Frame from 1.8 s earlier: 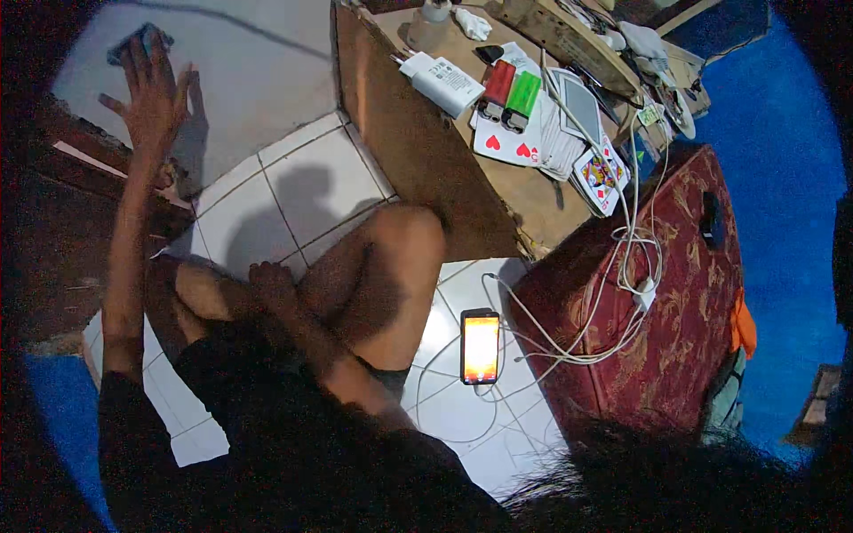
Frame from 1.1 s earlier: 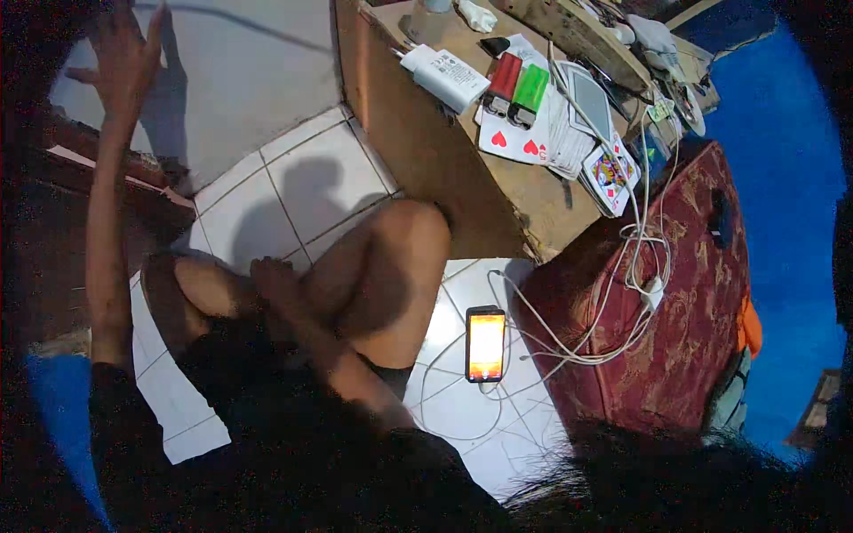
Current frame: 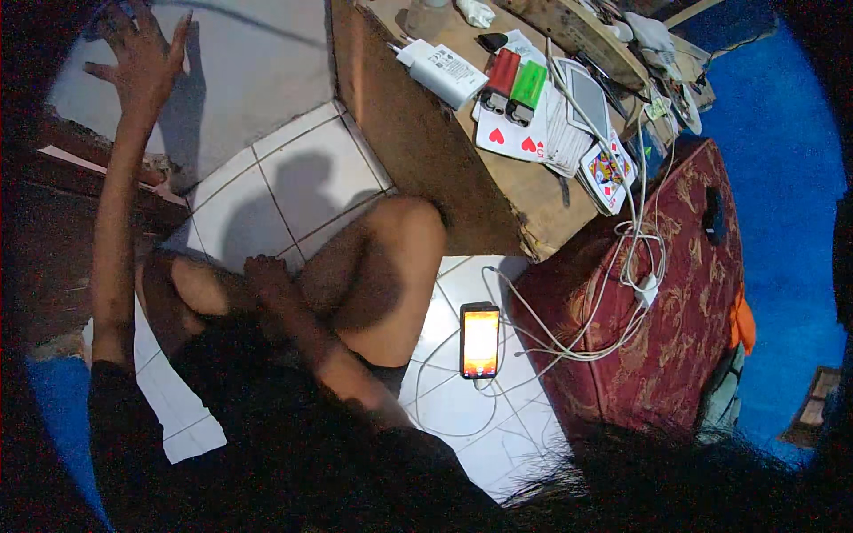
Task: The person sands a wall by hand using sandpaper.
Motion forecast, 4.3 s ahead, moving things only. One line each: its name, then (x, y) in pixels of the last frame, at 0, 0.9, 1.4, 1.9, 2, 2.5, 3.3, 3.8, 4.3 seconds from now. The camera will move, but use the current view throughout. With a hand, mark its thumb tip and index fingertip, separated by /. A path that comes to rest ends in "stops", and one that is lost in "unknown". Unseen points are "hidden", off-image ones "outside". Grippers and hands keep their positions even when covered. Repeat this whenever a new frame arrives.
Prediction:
small blue-gray piece of sandpaper: (117, 17) (139, 45) (138, 28) (116, 22) (131, 42) (120, 14) (141, 61) (141, 34) (123, 14)
left hand: (206, 21)/outside (197, 62)/(152, 34) (204, 38)/(154, 11) (197, 15)/outside (198, 47)/(153, 20) (194, 14)/outside (197, 80)/(163, 48) (207, 46)/(162, 15) (190, 19)/outside
right hand: (254, 271)/(260, 263) (253, 271)/(255, 261) (262, 266)/(266, 259) (256, 269)/(260, 263) (253, 273)/(257, 268) (257, 272)/(261, 260) (243, 284)/(245, 274) (253, 268)/(258, 262) (258, 274)/(264, 268)

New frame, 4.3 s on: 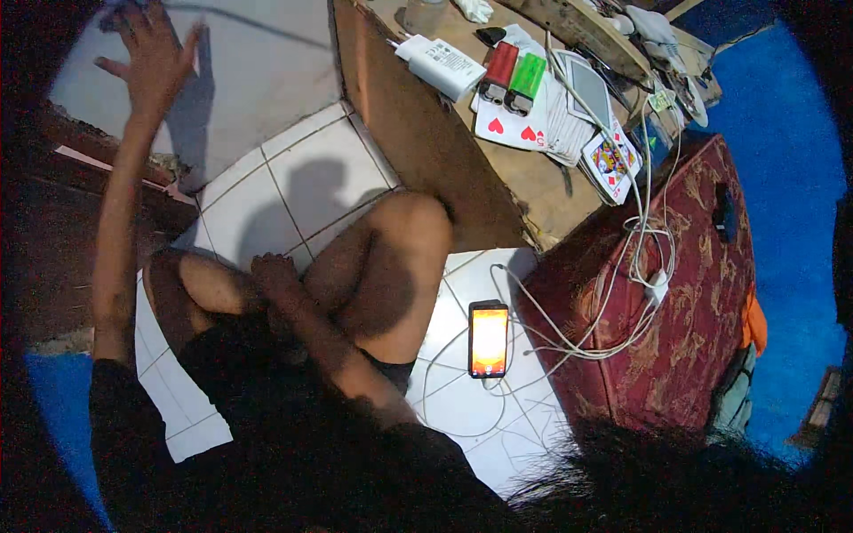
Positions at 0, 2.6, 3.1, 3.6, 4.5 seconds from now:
small blue-gray piece of sandpaper: (129, 15) (138, 49) (123, 14) (114, 25) hidden
left hand: (196, 19)/outside (191, 59)/(151, 30) (182, 13)/outside unknown

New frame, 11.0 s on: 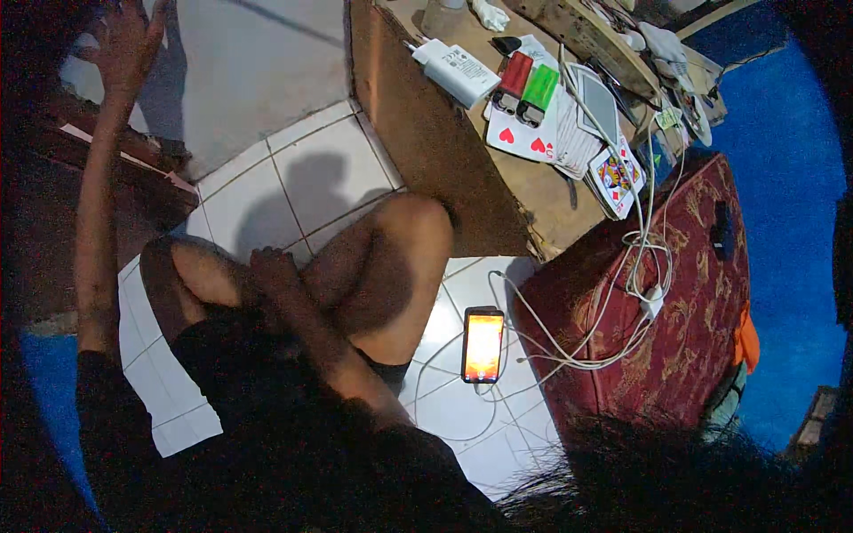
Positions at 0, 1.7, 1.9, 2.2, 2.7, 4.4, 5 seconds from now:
small blue-gray piece of sandpaper: hidden hidden hidden (192, 145) (198, 130) (209, 41) (200, 44)
right hand: (257, 267)/(262, 260) (259, 261)/(266, 256) (253, 265)/(259, 259) (242, 235)/(252, 211) (189, 130)/(195, 116) (161, 92)/(190, 32) (155, 99)/(183, 39)

